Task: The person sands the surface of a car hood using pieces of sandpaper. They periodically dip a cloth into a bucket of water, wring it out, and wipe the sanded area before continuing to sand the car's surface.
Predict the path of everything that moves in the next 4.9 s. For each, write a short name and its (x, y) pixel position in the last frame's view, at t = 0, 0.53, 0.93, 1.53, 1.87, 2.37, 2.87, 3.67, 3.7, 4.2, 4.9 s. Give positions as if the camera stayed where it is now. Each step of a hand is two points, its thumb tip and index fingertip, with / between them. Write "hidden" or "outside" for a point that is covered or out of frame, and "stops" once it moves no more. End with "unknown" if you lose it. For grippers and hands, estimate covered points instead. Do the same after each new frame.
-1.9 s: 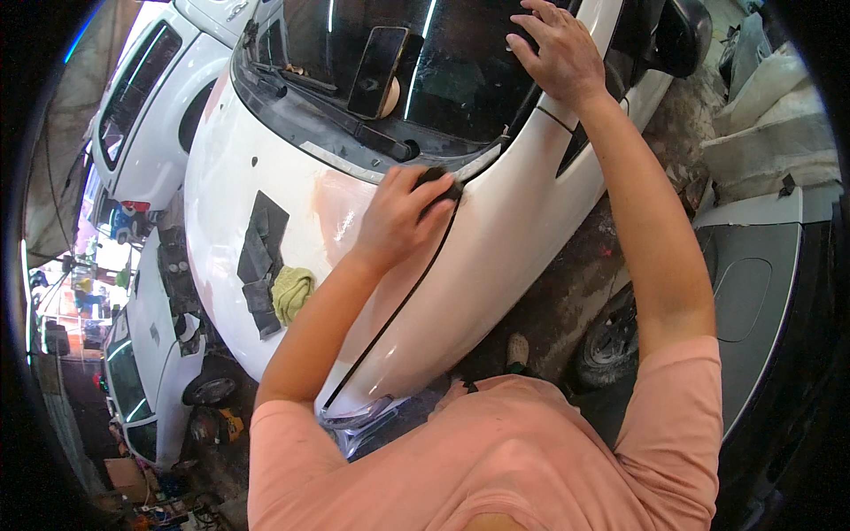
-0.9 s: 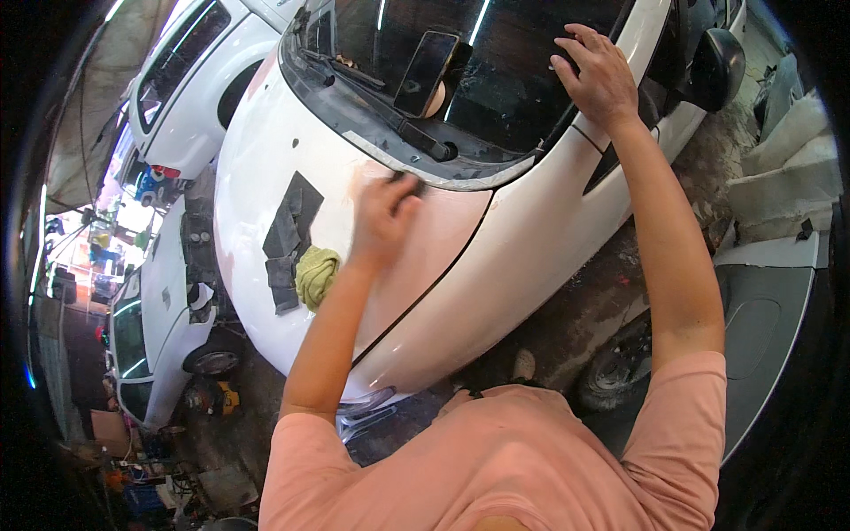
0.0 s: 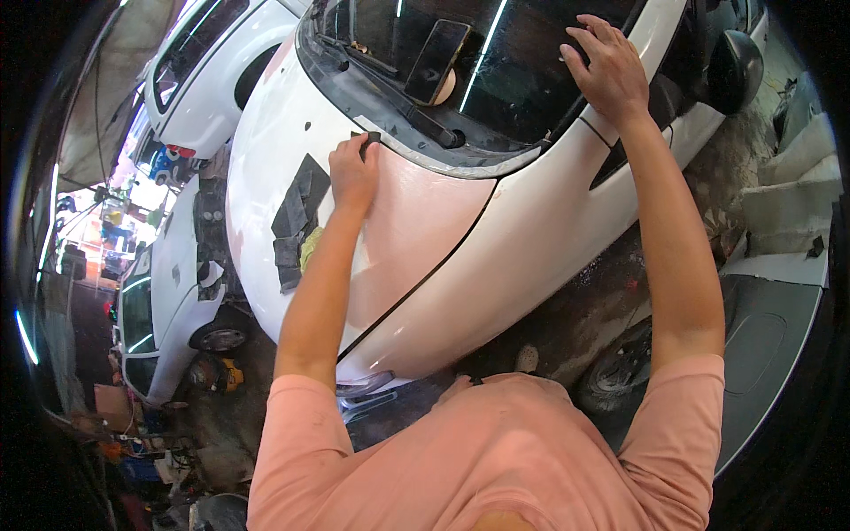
sanding block wrapped in black sandpaper: (367, 141) (450, 176) (443, 178) (389, 152) (385, 141) (397, 196) (385, 161) (429, 177) (434, 163) (372, 249) (377, 347)
left hand: (383, 152)/(376, 142) (454, 192)/(448, 173) (441, 184)/(437, 167) (394, 163)/(389, 149) (393, 158)/(385, 146) (402, 197)/(395, 185) (393, 169)/(385, 157) (439, 194)/(432, 173) (446, 181)/(439, 160) (348, 237)/(344, 206) (381, 363)/(352, 354)
right hand: (569, 48)/(574, 29) (576, 51)/(584, 35) (574, 51)/(582, 35) (575, 47)/(581, 29) (574, 50)/(581, 30) (579, 48)/(586, 29) (576, 48)/(584, 28) (577, 50)/(583, 32) (579, 51)/(585, 32) (415, 290)/(408, 282) (414, 350)/(398, 368)

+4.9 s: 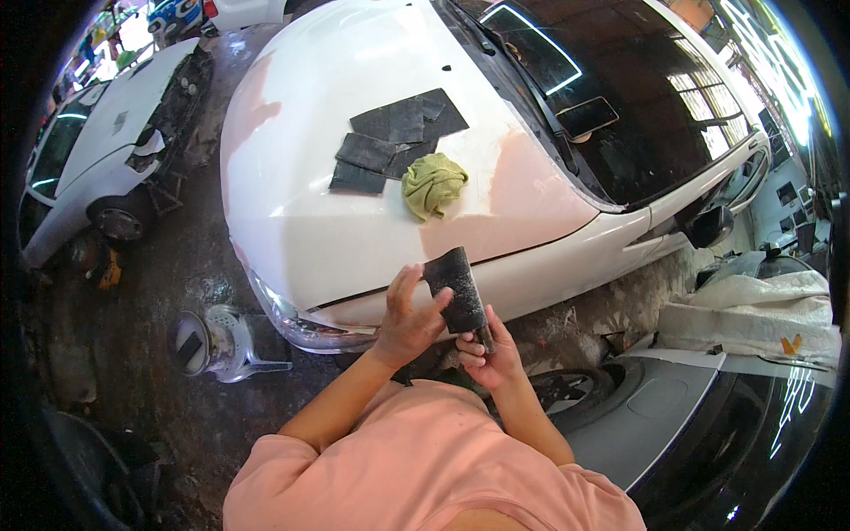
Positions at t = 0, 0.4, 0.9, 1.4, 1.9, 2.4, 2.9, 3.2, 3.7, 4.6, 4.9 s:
sanding block wrapped in black sandpaper: (457, 292) (493, 301) (499, 276) (494, 288) (470, 278) (426, 255) (513, 198) (526, 203) (505, 194) (490, 191) (517, 196)
light green cloth: (433, 186) (433, 186) (433, 186) (433, 186) (433, 186) (433, 186) (433, 186) (425, 171) (537, 128) (384, 180) (372, 191)
left hand: (436, 312)/(448, 288) (457, 293)/(474, 264) (468, 268)/(481, 265) (465, 286)/(482, 286) (452, 279)/(459, 275) (420, 261)/(428, 249) (468, 223)/(440, 200) (458, 183)/(426, 161) (547, 141)/(540, 126) (400, 177)/(379, 172) (382, 191)/(360, 182)
right hand: (491, 306)/(472, 318) (526, 306)/(499, 312) (497, 334)/(517, 305) (485, 331)/(507, 302) (473, 319)/(493, 291) (448, 278)/(436, 234) (525, 213)/(509, 186) (537, 211)/(522, 188) (516, 202)/(502, 185) (506, 203)/(487, 186) (522, 207)/(503, 191)

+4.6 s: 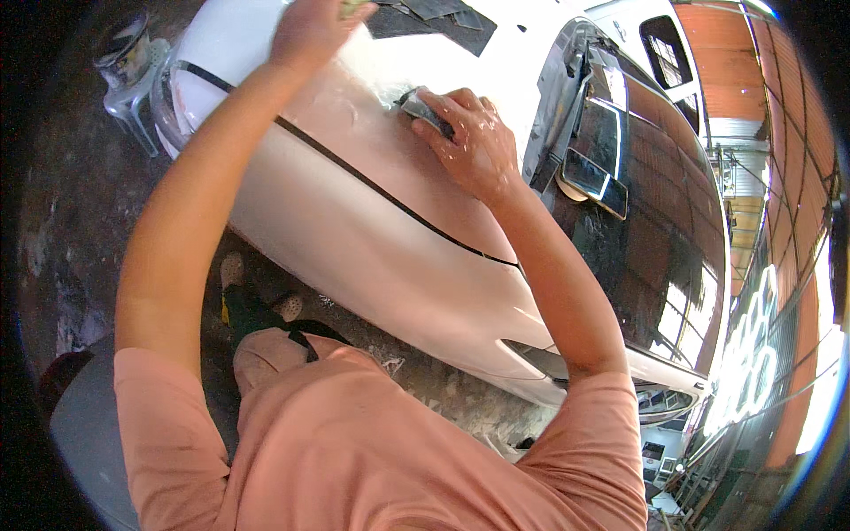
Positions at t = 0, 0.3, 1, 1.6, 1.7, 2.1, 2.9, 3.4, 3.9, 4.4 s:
sanding block wrapped in black sandpaper: (425, 113) (446, 148) (476, 209) (435, 125) (425, 116) (427, 114) (400, 122) (428, 140) (466, 202) (476, 215)
light green cloth: (351, 8) (333, 16) hidden hidden hidden (316, 25) (325, 20) (325, 18) (327, 13) (331, 14)
left hand: (365, 14)/outside (338, 20)/outside (329, 20)/outside unknown
right hand: (427, 143)/(427, 106) (439, 165)/(438, 128) (462, 216)/(461, 180) (432, 148)/(432, 112) (432, 152)/(428, 116) (429, 148)/(429, 104) (406, 155)/(402, 117) (438, 180)/(428, 136) (461, 213)/(451, 170) (469, 221)/(459, 180)

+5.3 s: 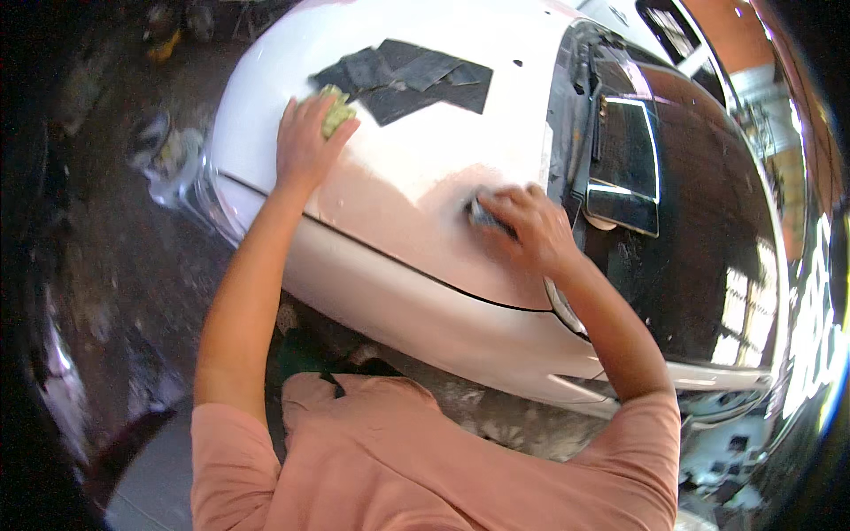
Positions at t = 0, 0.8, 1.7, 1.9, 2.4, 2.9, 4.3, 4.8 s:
sanding block wrapped in black sandpaper: (489, 214) (465, 204) (517, 190) (486, 188) (464, 190) (539, 181) (500, 214) (552, 253)
light green cloth: (335, 112) (417, 156) (385, 163) (381, 154) (379, 152) (384, 163) stops
left hand: (347, 121)/(330, 93) (410, 167)/(428, 149) (377, 178)/(401, 151) (374, 182)/(393, 147) (373, 181)/(393, 142) (373, 190)/(396, 151) (372, 178)/(393, 141) (375, 181)/(395, 144)
right hand: (490, 225)/(485, 196) (459, 214)/(492, 195) (497, 193)/(525, 180) (472, 199)/(501, 186) (463, 193)/(489, 184) (520, 183)/(541, 181) (495, 223)/(522, 210) (528, 251)/(552, 247)

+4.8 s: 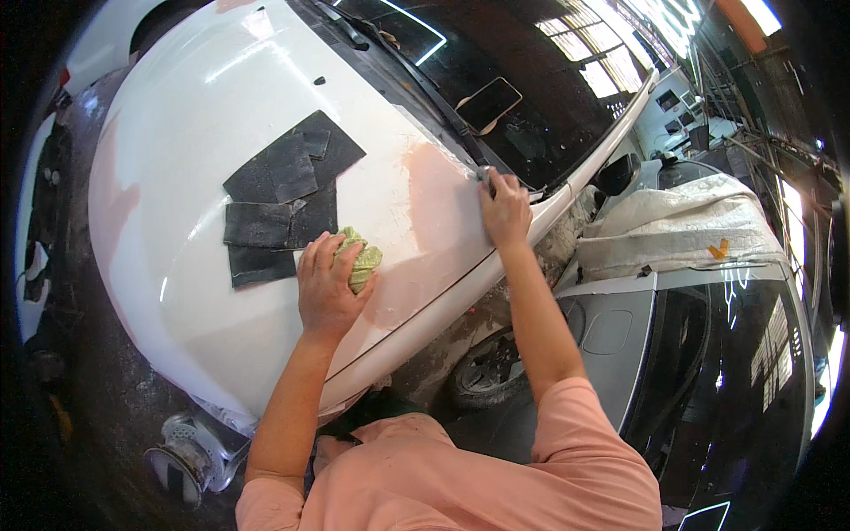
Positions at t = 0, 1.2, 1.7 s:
sanding block wrapped in black sandpaper: (487, 181) (429, 156) (420, 196)
right hand: (476, 195)/(483, 177) (427, 175)/(427, 154) (429, 208)/(425, 186)

